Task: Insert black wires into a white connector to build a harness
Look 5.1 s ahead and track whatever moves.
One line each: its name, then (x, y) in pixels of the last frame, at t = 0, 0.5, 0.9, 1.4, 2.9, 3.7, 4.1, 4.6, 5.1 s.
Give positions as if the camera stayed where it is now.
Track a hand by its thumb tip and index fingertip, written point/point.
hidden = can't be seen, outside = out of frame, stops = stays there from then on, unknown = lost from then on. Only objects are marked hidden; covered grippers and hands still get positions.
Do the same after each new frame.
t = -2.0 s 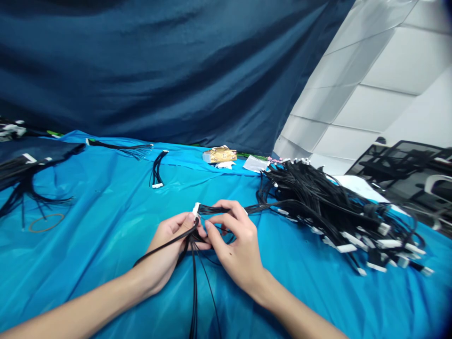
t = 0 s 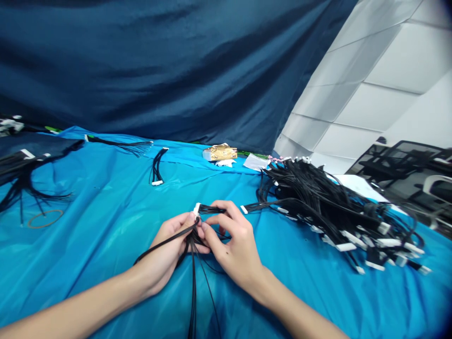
black wire harness with white connector: (196, 225) (197, 224) (195, 222) (190, 219) (189, 217) (184, 210) (187, 216) (194, 221) (197, 219)
left hand: (201, 219)/(207, 227) (202, 219)/(208, 225) (198, 218)/(203, 223) (195, 214)/(197, 214) (193, 215)/(195, 211) (188, 209)/(191, 207) (193, 211)/(195, 213) (200, 217)/(202, 219) (203, 217)/(206, 221)
right hand: (207, 225)/(202, 229) (209, 224)/(204, 227) (214, 222)/(207, 224) (215, 224)/(208, 226) (211, 228)/(206, 230) (211, 228)/(197, 214) (214, 223)/(201, 212) (213, 217)/(205, 215) (213, 221)/(204, 221)

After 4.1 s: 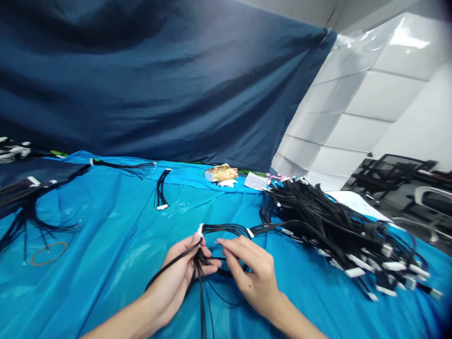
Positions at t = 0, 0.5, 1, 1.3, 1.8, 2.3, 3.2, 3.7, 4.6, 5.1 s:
black wire harness with white connector: (200, 246) (207, 251) (211, 249) (210, 249) (212, 251) (200, 241) (211, 250) stops
left hand: (205, 240)/(207, 242) (212, 246)/(214, 249) (216, 246)/(219, 250) (213, 246)/(216, 248) (214, 246)/(217, 249) (195, 235)/(200, 232) (215, 247)/(219, 253) (215, 245)/(219, 255) (216, 245)/(220, 257) (215, 248)/(217, 252)
right hand: (228, 253)/(215, 242) (226, 247)/(218, 245) (227, 251)/(218, 251) (230, 254)/(217, 245) (242, 242)/(235, 241) (270, 222)/(265, 217) (230, 254)/(226, 256) (231, 252)/(226, 256) (232, 257)/(227, 253) (233, 260)/(227, 257)

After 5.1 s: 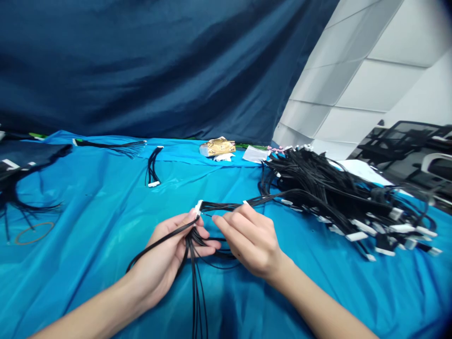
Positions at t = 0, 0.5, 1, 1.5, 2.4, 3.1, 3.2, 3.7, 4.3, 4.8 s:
left hand: (202, 220)/(205, 224) (202, 220)/(205, 227) (204, 219)/(206, 229) (205, 220)/(207, 233) (206, 219)/(210, 240) (205, 218)/(210, 238) (205, 217)/(209, 238) (204, 218)/(210, 232) stops

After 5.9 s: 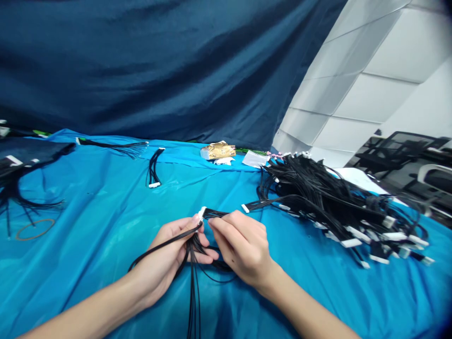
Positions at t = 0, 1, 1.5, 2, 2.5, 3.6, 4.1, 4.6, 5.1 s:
left hand: (204, 224)/(208, 231) (205, 226)/(209, 234) (203, 226)/(209, 239) (204, 226)/(207, 237) (203, 228)/(208, 238) (204, 226)/(208, 239) (204, 225)/(211, 243) (203, 230)/(209, 239) (202, 229)/(207, 239)
right hand: (216, 226)/(208, 226) (212, 229)/(207, 228) (212, 231)/(207, 231) (212, 231)/(206, 231) (212, 230)/(206, 231) (212, 234)/(206, 231) (211, 240)/(204, 233) stops

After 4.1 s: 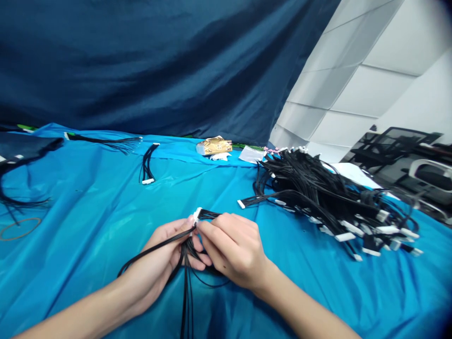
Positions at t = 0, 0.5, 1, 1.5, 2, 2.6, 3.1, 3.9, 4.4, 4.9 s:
black wire harness with white connector: (194, 231) (192, 230) (192, 230) (192, 230) (192, 230) (190, 226) (181, 221) (161, 212) (161, 213) (167, 215)
left hand: (197, 223)/(204, 241) (196, 227)/(202, 237) (195, 226)/(201, 236) (195, 224)/(201, 236) (196, 226)/(201, 237) (192, 221)/(198, 226) (186, 215)/(189, 216) (168, 201)/(167, 203) (168, 205)/(167, 203) (173, 205)/(174, 207)
right hand: (203, 238)/(197, 230) (202, 237)/(197, 230) (202, 237)/(197, 231) (201, 239)/(195, 231) (201, 237)/(195, 234) (209, 234)/(197, 224) (237, 202)/(233, 194) (260, 178)/(256, 175) (250, 187)/(247, 176) (267, 178)/(264, 175)

